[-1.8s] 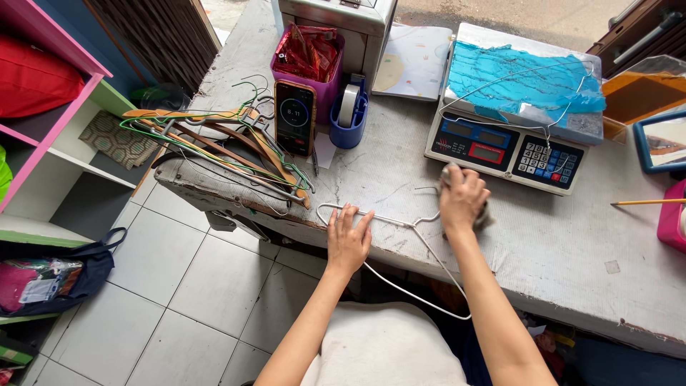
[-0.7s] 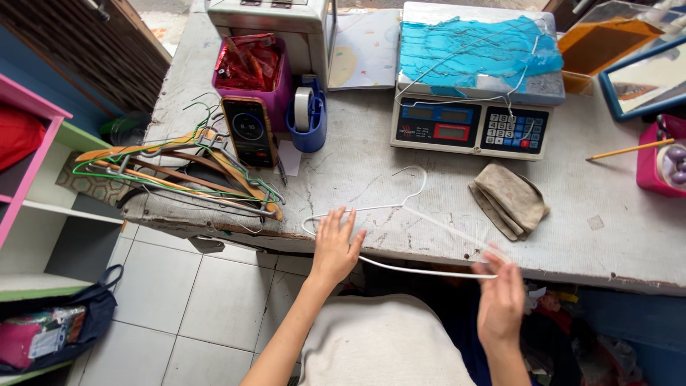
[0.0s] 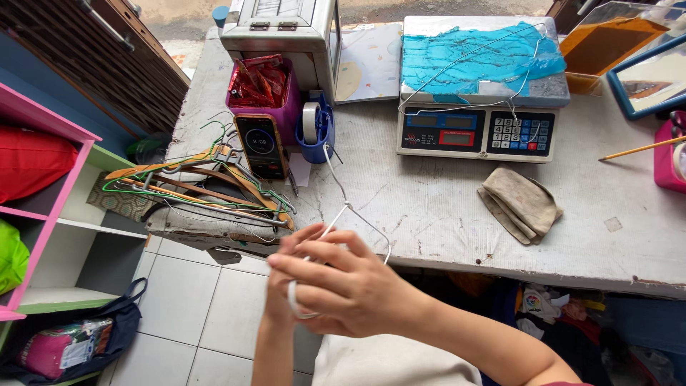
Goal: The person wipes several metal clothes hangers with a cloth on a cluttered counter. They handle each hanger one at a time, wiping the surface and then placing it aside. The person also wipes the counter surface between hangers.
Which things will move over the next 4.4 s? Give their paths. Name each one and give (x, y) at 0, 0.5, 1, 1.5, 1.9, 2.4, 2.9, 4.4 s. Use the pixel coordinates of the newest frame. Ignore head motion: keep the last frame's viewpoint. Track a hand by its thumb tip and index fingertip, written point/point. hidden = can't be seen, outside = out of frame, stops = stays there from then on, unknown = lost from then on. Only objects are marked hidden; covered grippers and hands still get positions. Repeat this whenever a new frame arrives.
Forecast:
white clothes hanger: (338, 236) (375, 231) (391, 223) stops
beige wiping cloth: (520, 205) (520, 205) (511, 196) (495, 188) (331, 223) (359, 176) (365, 188) (366, 204)
left hand: (285, 245)/(319, 227) (302, 251)/(314, 234) (315, 222)/(308, 208) (377, 246)/(363, 221) (321, 226)/(332, 220) (370, 208)/(349, 190) (356, 220)/(361, 197) (359, 235)/(363, 218)
right hand: (297, 328)/(299, 297) (331, 280)/(328, 244) (496, 218)/(527, 192) (490, 204)/(492, 202) (377, 248)/(370, 226) (409, 211)/(404, 203) (414, 205)/(403, 195) (416, 211)/(404, 197)

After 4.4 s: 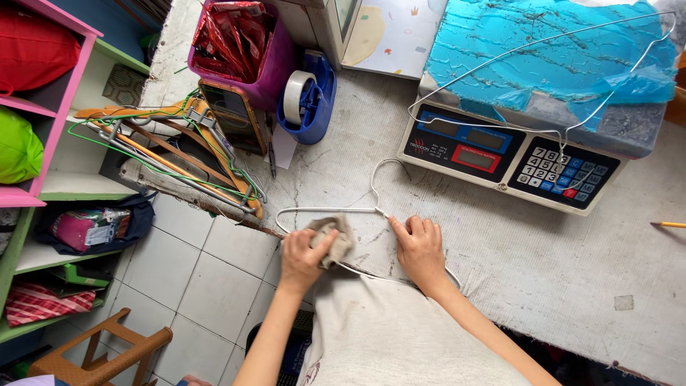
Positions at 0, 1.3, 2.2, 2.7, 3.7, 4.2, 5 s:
white clothes hanger: (371, 236) (367, 235) (369, 233) (371, 235) (378, 250) (222, 252) (191, 157)
beige wiping cloth: (329, 240) (411, 237) (429, 248) (367, 263) (492, 249) (490, 230) (480, 234)
left hand: (330, 247)/(337, 233) (349, 211)/(348, 207) (354, 210)/(349, 207) (355, 211)/(347, 210) (376, 223)/(362, 218) (179, 286)/(198, 292) (196, 128)/(203, 131)
right hand: (401, 236)/(390, 218) (388, 250)/(382, 209) (421, 273)/(397, 241) (368, 283)/(346, 255) (467, 252)/(485, 221) (467, 240)/(484, 211) (450, 237)/(469, 211)

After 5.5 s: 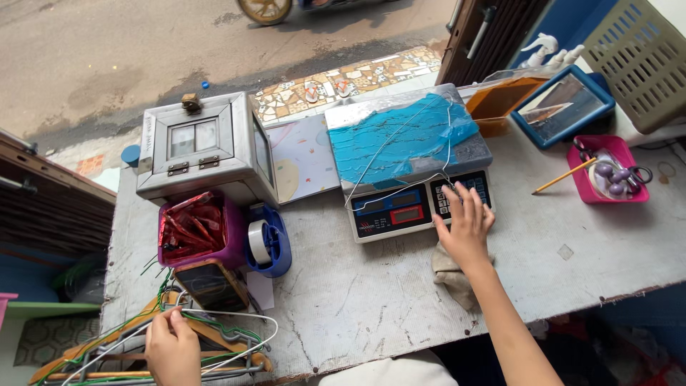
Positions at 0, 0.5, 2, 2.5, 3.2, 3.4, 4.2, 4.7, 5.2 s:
white clothes hanger: (177, 338) (186, 331) (165, 354) stops
thin silver wire hanger: (414, 153) (410, 150) (383, 315) (333, 337) (419, 338) (396, 318) (370, 302) (373, 311) (385, 327)
beige wiping cloth: (458, 274) (458, 274) (458, 274) (458, 274) (458, 274) (458, 274) (463, 268) (464, 259) (464, 259)
left hand: (175, 315)/(176, 313) (240, 305)/(243, 299) (301, 320)/(298, 326) outside (352, 355)/(354, 345) (338, 337)/(339, 335) (332, 309)/(326, 294) (359, 270)/(357, 269) (371, 302)/(372, 295)
right hand: (435, 218)/(446, 191) (428, 191)/(442, 171) (371, 252)/(364, 245) (383, 233)/(378, 235) (407, 269)/(401, 270) (427, 280)/(420, 254) (449, 262)/(440, 240) (395, 291)/(386, 272) (364, 286)/(354, 273)

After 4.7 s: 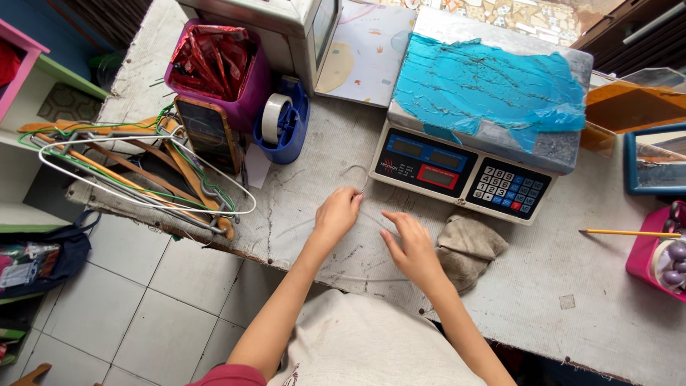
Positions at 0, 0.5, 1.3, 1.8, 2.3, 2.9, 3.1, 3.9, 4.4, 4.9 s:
thin silver wire hanger: (352, 238) (352, 258) (352, 253) (345, 227) stops
beige wiping cloth: (468, 251) (468, 251) (468, 251) (468, 251) (469, 238) (310, 248) (275, 244) (294, 240) (300, 262) (277, 246)
left hand: (360, 195)/(359, 194) (354, 230)/(358, 225) (360, 233)/(357, 230) (345, 195)/(344, 188) (335, 203)/(343, 194) (295, 240)/(323, 227) (286, 246)/(268, 217) (309, 255)/(300, 220) (306, 273)/(323, 240) (301, 252)/(284, 221)
right hand: (381, 234)/(384, 213) (355, 213)/(353, 196) (358, 221)/(371, 205) (384, 236)/(388, 218) (458, 252)/(459, 222) (358, 257)/(359, 221) (401, 247)/(410, 220) (413, 276)/(420, 262) (412, 279)/(418, 265) (409, 280)/(419, 269)

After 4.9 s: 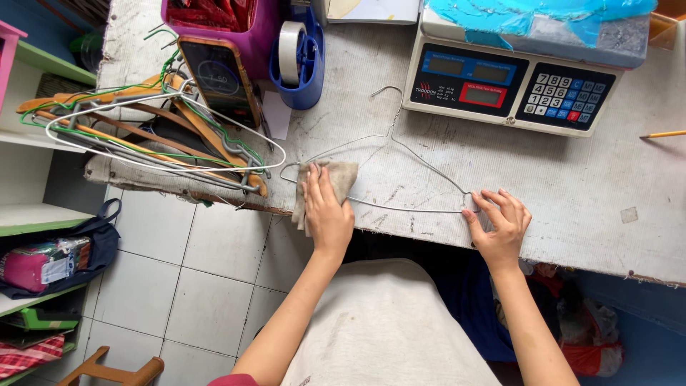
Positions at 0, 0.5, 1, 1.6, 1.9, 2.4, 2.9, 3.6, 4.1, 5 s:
thin silver wire hanger: (383, 169) (388, 163) (387, 169) (388, 169) (388, 167) (387, 168) (388, 188) (384, 191) (387, 196) (383, 221)
beige wiping cloth: (325, 191) (435, 217) (317, 168) (359, 159) (414, 174) (453, 223) (453, 223) (471, 178) (447, 201) (392, 160)
left hand: (344, 200)/(322, 168) (440, 234)/(443, 196) (322, 182)/(304, 148) (365, 164)/(356, 133) (420, 192)/(431, 154) (425, 190)/(423, 155) (402, 156)/(401, 145) (388, 157)/(387, 152) (387, 161)/(387, 155) (383, 191)/(381, 188)
right hand: (464, 211)/(475, 197) (468, 213)/(476, 195) (469, 212)/(480, 199) (470, 213)/(477, 199) (471, 213)/(478, 200) (488, 227)/(482, 201) (446, 221)/(460, 196) (465, 175)/(478, 161) (419, 203)/(423, 186) (388, 142)/(388, 126)

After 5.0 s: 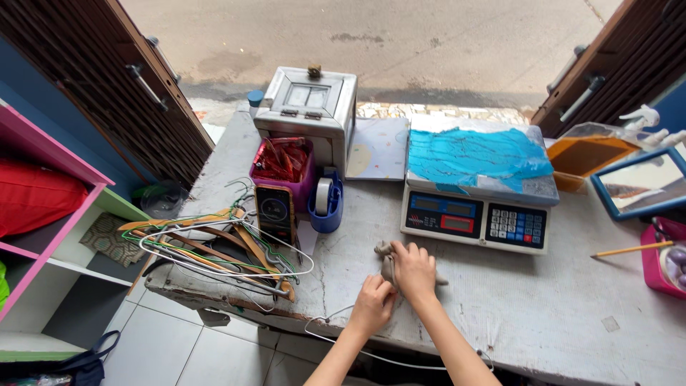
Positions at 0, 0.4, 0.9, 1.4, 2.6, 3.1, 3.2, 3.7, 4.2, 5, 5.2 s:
thin silver wire hanger: (394, 324) (397, 319) (398, 327) (400, 317) (398, 325) (395, 326) (397, 325) (395, 313) (398, 299) (401, 293) (398, 293)
beige wiping cloth: (399, 265) (407, 292) (414, 268) (410, 259) (408, 268) (427, 260) (428, 264) (416, 272) (456, 272) (369, 262) (382, 253)
left hand: (393, 297)/(392, 293) (391, 300)/(390, 294) (396, 298)/(393, 297) (397, 296)/(395, 293) (398, 298)/(394, 294) (398, 296)/(394, 293) (398, 297)/(395, 293) (393, 289)/(391, 284) (399, 272)/(395, 263) (367, 263)/(345, 245) (388, 270)/(377, 255)
right hand: (395, 256)/(395, 245) (405, 292)/(405, 275) (404, 258)/(409, 251) (405, 257)/(407, 246) (413, 268)/(414, 257) (430, 262)/(436, 252) (429, 263)/(434, 254) (408, 274)/(409, 263) (452, 267)/(451, 262) (422, 285)/(419, 272) (424, 285)/(420, 277)

